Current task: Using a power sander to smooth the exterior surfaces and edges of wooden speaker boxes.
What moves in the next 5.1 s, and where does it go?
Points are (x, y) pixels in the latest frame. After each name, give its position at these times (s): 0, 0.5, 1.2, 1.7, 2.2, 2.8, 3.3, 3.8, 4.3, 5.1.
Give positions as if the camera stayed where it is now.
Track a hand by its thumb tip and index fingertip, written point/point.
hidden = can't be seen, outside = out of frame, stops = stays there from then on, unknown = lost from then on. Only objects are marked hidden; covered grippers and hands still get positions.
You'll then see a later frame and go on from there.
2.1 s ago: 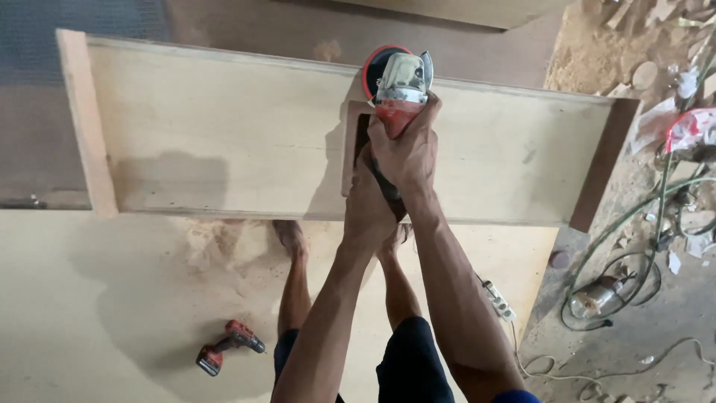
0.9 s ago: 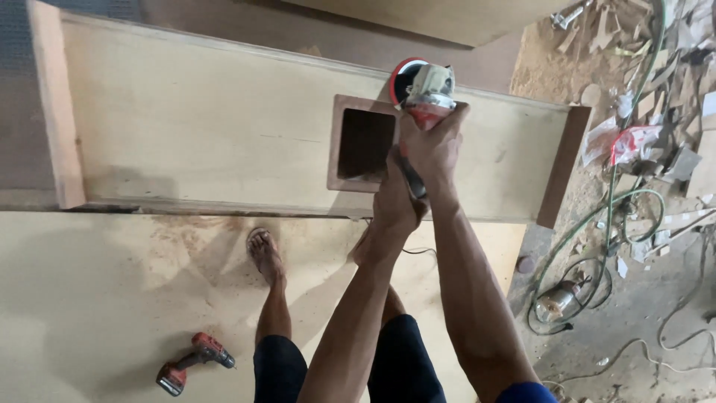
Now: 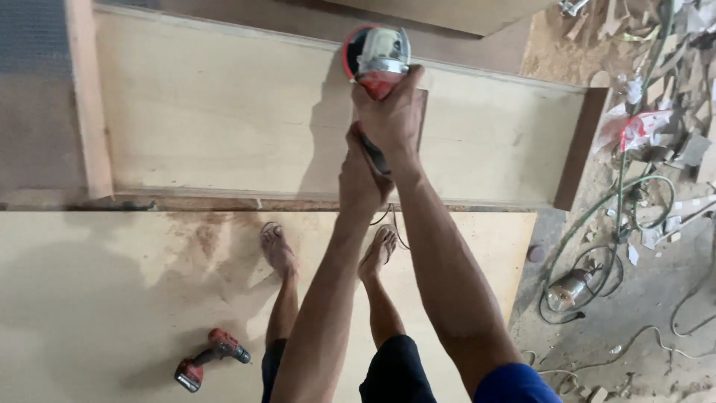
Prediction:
red angle grinder with sanding disc: (377, 87) (553, 115) (313, 70) (165, 52) (381, 82) (581, 114) (523, 207) (449, 233) (545, 232) (525, 123)
left hand: (388, 174)/(355, 123) (537, 184)/(512, 136) (339, 159)/(301, 114) (172, 113)/(199, 107) (394, 169)/(358, 120) (565, 183)/(540, 137) (515, 277)/(493, 224) (456, 302)/(431, 250) (530, 291)/(511, 240) (523, 195)/(497, 149)
right hand: (362, 90)/(395, 76) (541, 110)/(573, 112) (291, 73)/(329, 60) (137, 62)/(178, 31) (362, 84)/(399, 75) (573, 113)/(599, 111) (505, 200)/(540, 197) (434, 228)/(467, 216) (532, 218)/(561, 218) (511, 123)/(538, 113)

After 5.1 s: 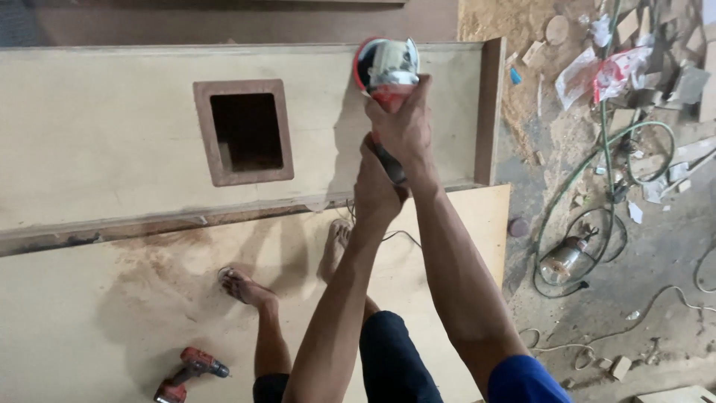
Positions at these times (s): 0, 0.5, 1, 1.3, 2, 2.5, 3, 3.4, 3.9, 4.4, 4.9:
red angle grinder with sanding disc: (389, 100) (446, 220) (290, 251) (157, 264) (153, 154) (4, 143) (29, 123) outside (107, 133) (58, 279) outside
left hand: (400, 181)/(372, 133) (448, 283)/(419, 235) (318, 326)/(278, 266) (205, 331)/(165, 282) (199, 233)/(158, 191) (99, 214)/(52, 183) (109, 203)/(59, 165) (23, 181)/outside (167, 217)/(118, 169) (113, 334)/(80, 297) (63, 346)/(23, 305)
right hand: (371, 102)/(406, 85) (423, 214)/(463, 204) (260, 256)/(304, 228) (115, 277)/(163, 235) (126, 157)/(169, 125) outside/(6, 128) (6, 131)/(34, 101) outside (80, 137)/(119, 115) (18, 297)/(53, 249) outside

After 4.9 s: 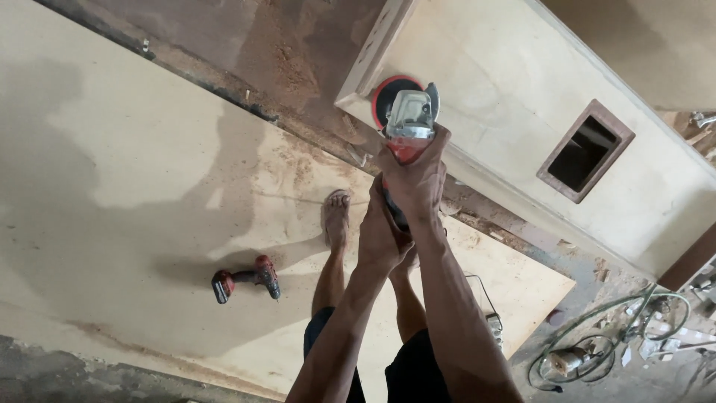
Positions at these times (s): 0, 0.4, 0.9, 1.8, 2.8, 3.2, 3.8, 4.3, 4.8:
red angle grinder with sanding disc: (406, 147) (398, 148) (453, 191) (606, 284) (486, 230) (480, 222) (613, 279) (663, 308) (657, 310)
left hand: (411, 230)/(381, 175) (404, 233)/(375, 179) (457, 267)/(431, 215) (588, 345)/(579, 294) (469, 260)/(457, 212) (473, 273)/(461, 221) (591, 341)/(584, 286) (636, 359)/(639, 309) (623, 355)/(624, 308)
right hand: (381, 150)/(422, 129) (374, 153)/(414, 128) (433, 188)/(474, 173) (596, 275)/(623, 277) (497, 232)/(520, 221) (483, 221)/(510, 207) (615, 273)/(633, 274) (664, 296)/(677, 303) (663, 299)/(674, 308)

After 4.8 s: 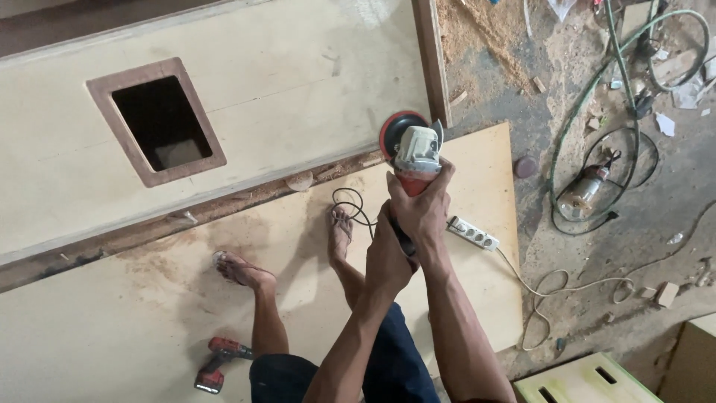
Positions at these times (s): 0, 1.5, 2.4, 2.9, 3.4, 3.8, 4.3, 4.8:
red angle grinder with sanding disc: (412, 180) (402, 171) (397, 178) (260, 221) (32, 295) outside (65, 284) (279, 222)
left hand: (412, 257)/(390, 202) (377, 234)/(375, 179) (378, 249)/(365, 187) (272, 294)/(248, 238) (96, 353)/(68, 315) (47, 365)/(15, 328) (114, 346)/(83, 301) (293, 289)/(270, 241)
right hand: (388, 174)/(433, 159) (382, 152)/(424, 163) (380, 164)/(423, 162) (227, 215)/(281, 191) outside/(26, 271) outside (36, 296)/(70, 260) (253, 222)/(295, 205)

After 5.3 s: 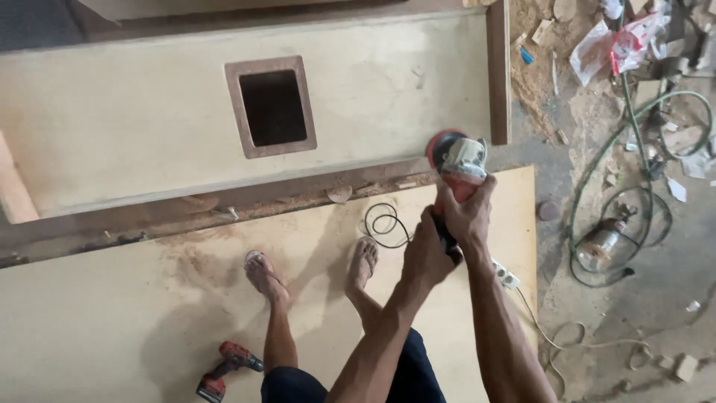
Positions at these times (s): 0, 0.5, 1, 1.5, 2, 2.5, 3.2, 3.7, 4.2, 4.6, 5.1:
red angle grinder with sanding disc: (459, 188) (479, 226) (482, 125) outside outside outside outside outside outside outside outside
left hand: (457, 252)/(435, 206) (472, 296)/(443, 243) (422, 240)/(394, 188) (79, 78)/(45, 46) (77, 82)/(44, 56) (52, 72)/(18, 48) (54, 73)/(22, 49) (49, 69)/(17, 46) (47, 68)/(17, 44) (42, 67)/(10, 42) (46, 65)/(12, 37)
right hand: (440, 179)/(475, 174) (460, 223)/(494, 225) (454, 129)/(470, 130) outside outside outside outside outside outside outside outside

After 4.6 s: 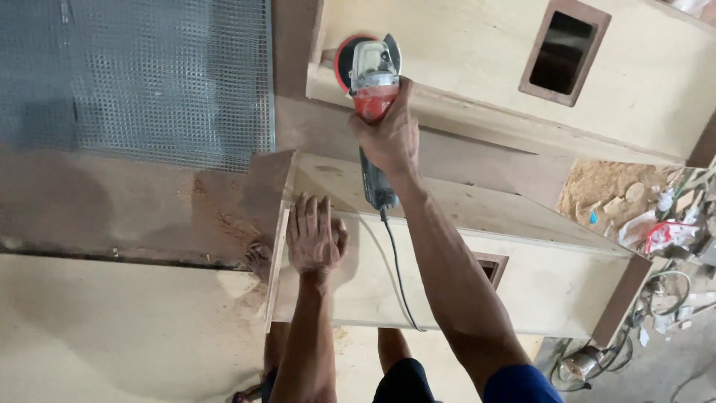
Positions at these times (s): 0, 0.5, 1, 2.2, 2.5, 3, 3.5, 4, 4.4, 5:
red angle grinder with sanding disc: (374, 110) (492, 139) (542, 152) (595, 177) (635, 195) (535, 153) (621, 166) (648, 178) (581, 161) (681, 188)
left hand: (338, 221)/(325, 199) (342, 221)/(330, 197) (345, 221)/(333, 197) (357, 226)/(342, 201) (336, 218)/(328, 193) (451, 205)/(430, 199) (439, 204)/(428, 200) (437, 203)/(428, 201) (434, 206)/(430, 202) (422, 207)/(419, 203)
right hand: (354, 120)/(386, 83) (469, 146)/(507, 126) (516, 150)/(566, 137) (578, 180)/(610, 168) (621, 198)/(648, 185) (519, 164)/(546, 129) (602, 168)/(630, 152) (631, 176)/(668, 167) (566, 168)/(593, 144) (666, 191)/(687, 181)

